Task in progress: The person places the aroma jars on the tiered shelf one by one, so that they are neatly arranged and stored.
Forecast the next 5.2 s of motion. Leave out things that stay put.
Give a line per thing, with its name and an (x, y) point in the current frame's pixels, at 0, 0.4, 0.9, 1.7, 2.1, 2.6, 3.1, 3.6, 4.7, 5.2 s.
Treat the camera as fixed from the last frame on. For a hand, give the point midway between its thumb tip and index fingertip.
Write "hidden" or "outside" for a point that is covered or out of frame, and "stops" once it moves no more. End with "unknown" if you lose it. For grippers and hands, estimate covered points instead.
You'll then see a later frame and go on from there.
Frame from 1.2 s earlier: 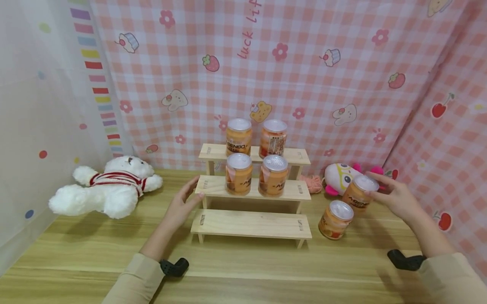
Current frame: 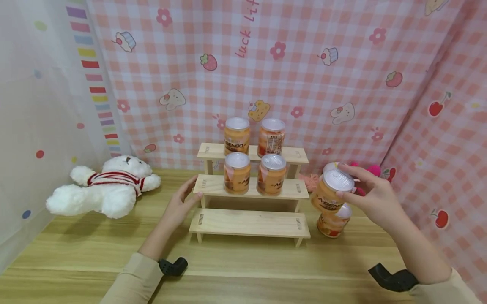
orange aroma jar with silver lid: (331, 190) (290, 203) (252, 214) (238, 211) stops
orange aroma jar with silver lid: (333, 220) (333, 220) (333, 220) (333, 220) (333, 220) (333, 220) (333, 220) (334, 218) (334, 217) (325, 212)
right hand: (331, 178) (291, 190) (250, 203) (237, 198) (243, 199) (280, 203) (318, 203) (331, 203) (332, 203) (323, 198)

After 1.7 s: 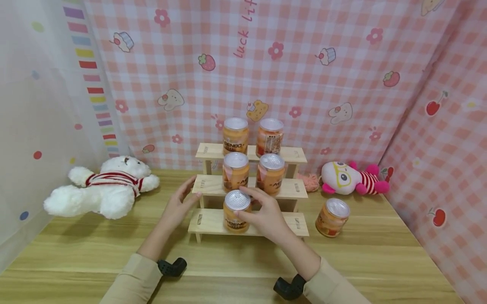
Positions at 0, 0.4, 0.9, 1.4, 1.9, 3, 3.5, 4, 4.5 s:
orange aroma jar with silver lid: (332, 218) (332, 218) (332, 218) (332, 218) (332, 218) (332, 216) (323, 211) (299, 212) (274, 213)
right hand: (236, 198) (242, 199) (278, 203) (317, 203) (329, 202) (331, 202) (321, 198) (297, 200) (272, 201)

